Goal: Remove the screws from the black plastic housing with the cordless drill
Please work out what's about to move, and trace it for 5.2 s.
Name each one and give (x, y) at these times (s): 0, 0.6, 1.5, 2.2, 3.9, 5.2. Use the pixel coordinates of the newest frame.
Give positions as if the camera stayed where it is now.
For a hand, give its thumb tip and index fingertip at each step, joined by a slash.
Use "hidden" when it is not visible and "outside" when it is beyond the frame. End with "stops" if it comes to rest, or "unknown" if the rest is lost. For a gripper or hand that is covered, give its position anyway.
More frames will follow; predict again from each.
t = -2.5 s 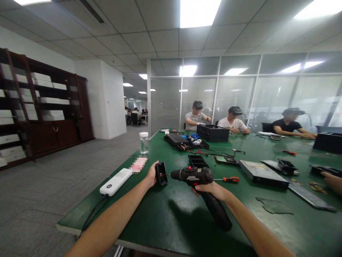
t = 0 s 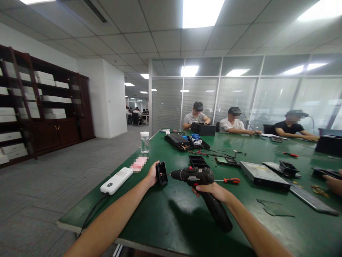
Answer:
black cordless drill: (203, 180) (203, 180) (202, 180) (202, 180) (217, 182) (233, 192)
left hand: (159, 163)/(163, 167) (159, 162)/(162, 167) (158, 164)/(161, 169) (158, 164)/(161, 168) (154, 160)/(162, 165) (185, 179)/(189, 178)
right hand: (199, 189)/(194, 188) (199, 189)/(194, 190) (199, 189)/(194, 189) (199, 189)/(194, 189) (215, 190)/(209, 190) (232, 191)/(221, 191)

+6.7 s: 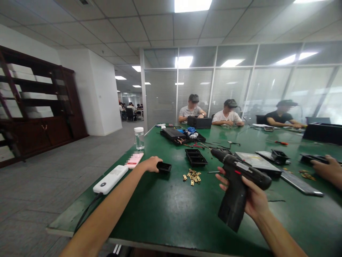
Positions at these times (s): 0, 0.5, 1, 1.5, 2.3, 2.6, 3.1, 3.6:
black cordless drill: (238, 175) (250, 163) (223, 149) (199, 162) (204, 172) (201, 173) stops
black plastic housing: (164, 167) (162, 165) (155, 162) (154, 162) stops
left hand: (160, 172)/(163, 163) (159, 164)/(162, 153) (152, 152)/(160, 152) unknown
right hand: (242, 178)/(229, 168) (257, 166)/(244, 157) (231, 152)/(217, 143) (194, 170)/(189, 167) (203, 183)/(194, 179) (201, 185)/(193, 183) stops

